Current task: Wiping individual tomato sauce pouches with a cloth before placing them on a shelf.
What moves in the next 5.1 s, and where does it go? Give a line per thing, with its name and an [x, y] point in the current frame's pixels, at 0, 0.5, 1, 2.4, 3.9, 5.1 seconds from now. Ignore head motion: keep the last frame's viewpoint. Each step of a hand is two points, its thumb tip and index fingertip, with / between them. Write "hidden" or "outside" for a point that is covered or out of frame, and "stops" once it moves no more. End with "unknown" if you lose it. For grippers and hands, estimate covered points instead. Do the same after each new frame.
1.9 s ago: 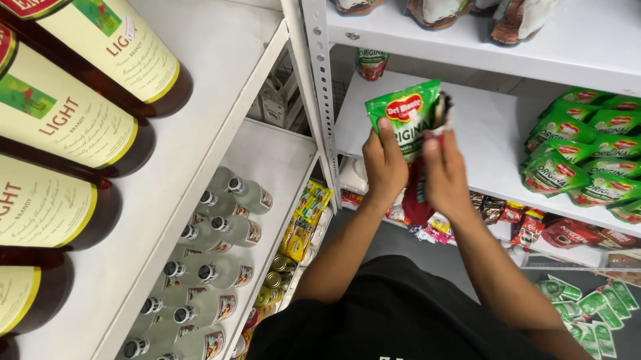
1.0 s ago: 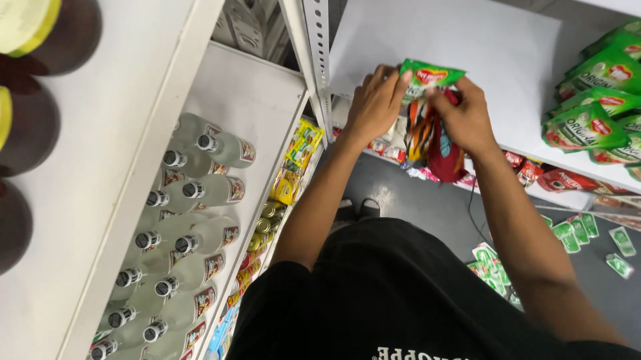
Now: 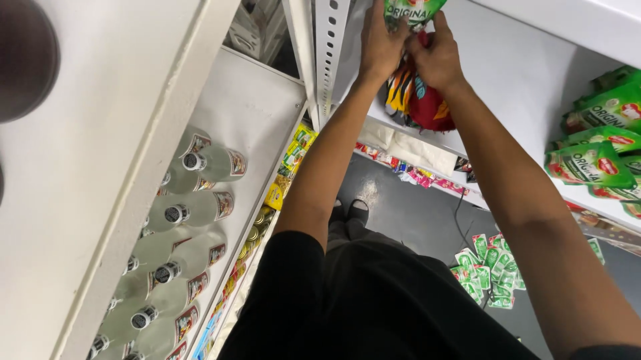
green Del Monte tomato sauce pouch: [411, 14] outside outside [507, 23] stops
green Del Monte tomato sauce pouch: hidden hidden hidden hidden [352, 335] [341, 357]
red patterned cloth: [417, 95] [417, 65] [416, 61] [371, 276] [387, 322] [373, 337]
left hand: [406, 24]/outside outside outside [322, 273]/[323, 265] [364, 330]/[353, 341] [367, 343]/[350, 355]
right hand: [414, 44]/[420, 18] [404, 15]/outside [403, 10]/outside [344, 265]/[335, 256] [368, 349]/[339, 335] [354, 358]/[352, 343]

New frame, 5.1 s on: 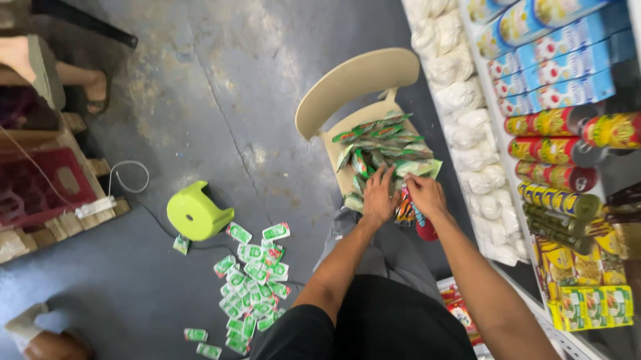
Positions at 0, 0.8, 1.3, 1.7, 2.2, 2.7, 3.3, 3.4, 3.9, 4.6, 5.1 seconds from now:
green Del Monte tomato sauce pouch: [419, 169] [507, 141] outside outside outside outside outside outside outside outside outside
red patterned cloth: [415, 212] [489, 189] outside outside outside outside outside outside outside outside outside
left hand: [399, 194]/[395, 168] [474, 154]/[497, 133] outside outside outside outside outside outside outside outside outside
right hand: [407, 180]/[408, 179] [511, 155]/[506, 185] outside outside outside outside outside outside outside outside outside

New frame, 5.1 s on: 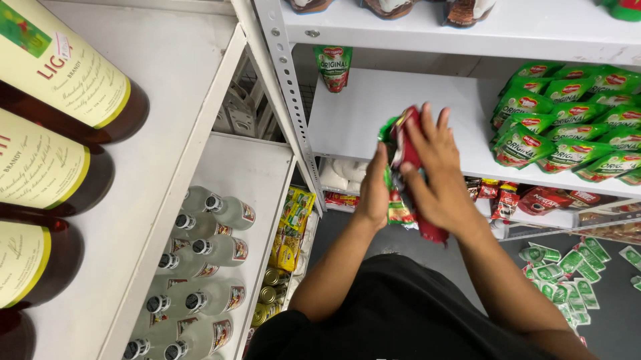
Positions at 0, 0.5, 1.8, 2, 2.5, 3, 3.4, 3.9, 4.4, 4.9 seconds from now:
green Del Monte tomato sauce pouch: [395, 172] [385, 148] [388, 158] [392, 158] [385, 143] [382, 163] [362, 161] [359, 158] [367, 151] [398, 141]
red patterned cloth: [416, 170] [402, 194] [418, 192] [427, 193] [414, 195] [386, 137] [388, 161] [371, 189] [384, 199] [424, 184]
left hand: [374, 144]/[406, 137] [356, 137]/[389, 133] [357, 135]/[387, 140] [359, 132]/[388, 132] [351, 128]/[377, 120] [358, 136]/[382, 127] [340, 135]/[368, 129] [338, 147]/[357, 141] [339, 142]/[363, 137] [374, 136]/[391, 129]
right hand: [404, 169]/[405, 122] [391, 194]/[378, 161] [405, 148]/[407, 163] [415, 144]/[420, 166] [405, 153]/[410, 167] [389, 147]/[384, 111] [366, 160]/[362, 123] [360, 216]/[347, 178] [370, 194]/[363, 176] [397, 151]/[402, 143]

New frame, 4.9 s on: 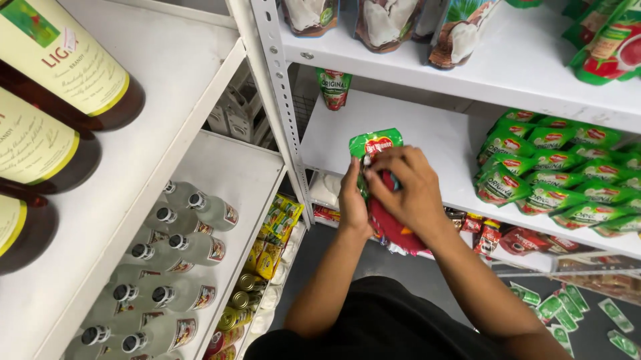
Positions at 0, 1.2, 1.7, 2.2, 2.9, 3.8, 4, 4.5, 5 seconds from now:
green Del Monte tomato sauce pouch: [376, 165] [391, 173] [419, 199] [430, 217] [379, 201] [330, 199] [325, 199] [317, 199] [317, 179]
red patterned cloth: [391, 208] [412, 203] [434, 197] [437, 203] [393, 200] [332, 202] [324, 191] [317, 198] [325, 213]
left hand: [353, 158]/[371, 154] [369, 167]/[383, 160] [393, 181]/[408, 166] [406, 193]/[419, 176] [359, 179]/[377, 168] [306, 168]/[334, 170] [304, 170]/[329, 169] [291, 169]/[316, 163] [303, 169]/[319, 165]
right hand: [368, 173]/[374, 167] [400, 210]/[397, 175] [423, 191]/[421, 169] [426, 198]/[418, 172] [382, 200]/[385, 161] [318, 192]/[322, 176] [314, 181]/[310, 159] [307, 177]/[302, 164] [311, 195]/[309, 182]

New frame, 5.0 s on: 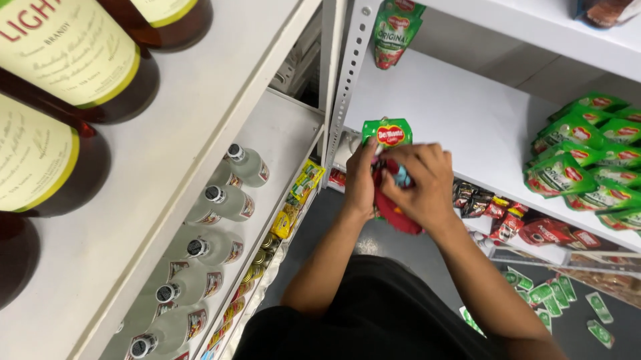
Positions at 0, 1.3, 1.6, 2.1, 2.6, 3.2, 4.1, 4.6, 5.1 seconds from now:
green Del Monte tomato sauce pouch: [387, 155] [381, 174] [370, 150] [372, 149] [372, 147] [372, 142] [421, 174] [433, 176] [456, 178]
red patterned cloth: [397, 195] [386, 191] [383, 211] [376, 194] [379, 186] [383, 187] [453, 169] [470, 201] [496, 210]
left hand: [377, 141]/[387, 139] [358, 145]/[385, 143] [347, 127]/[366, 119] [347, 134]/[373, 132] [350, 134]/[376, 135] [352, 130]/[375, 129] [395, 152]/[417, 146] [411, 160]/[413, 151] [458, 190]/[456, 160]
right hand: [382, 172]/[383, 157] [386, 165]/[367, 148] [376, 195]/[368, 167] [361, 200]/[364, 166] [367, 185]/[369, 145] [371, 190]/[373, 152] [441, 156]/[456, 113] [447, 193]/[453, 179] [479, 199]/[485, 165]

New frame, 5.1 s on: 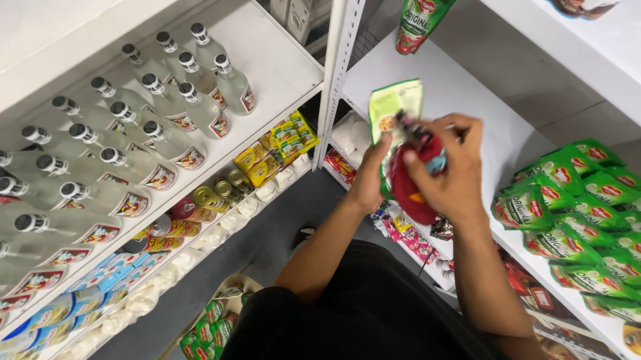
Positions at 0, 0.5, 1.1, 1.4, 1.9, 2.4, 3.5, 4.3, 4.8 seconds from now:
green Del Monte tomato sauce pouch: [395, 130] [395, 139] [377, 133] [379, 125] [346, 115] [345, 110] [339, 109] [349, 127] [336, 107]
red patterned cloth: [419, 170] [403, 196] [394, 191] [398, 170] [358, 182] [348, 144] [366, 158] [369, 120] [348, 161]
left hand: [385, 132]/[406, 121] [355, 134]/[414, 126] [345, 133]/[394, 116] [347, 126]/[390, 115] [309, 109]/[365, 96] [314, 106]/[359, 93] [299, 80]/[358, 86] [322, 113]/[365, 102] [287, 101]/[359, 88]
right hand: [407, 155]/[421, 121] [387, 204]/[389, 174] [378, 189]/[382, 148] [378, 157]/[382, 122] [341, 178]/[339, 155] [327, 134]/[331, 103] [367, 143]/[361, 143] [354, 114]/[362, 71] [342, 173]/[338, 167]

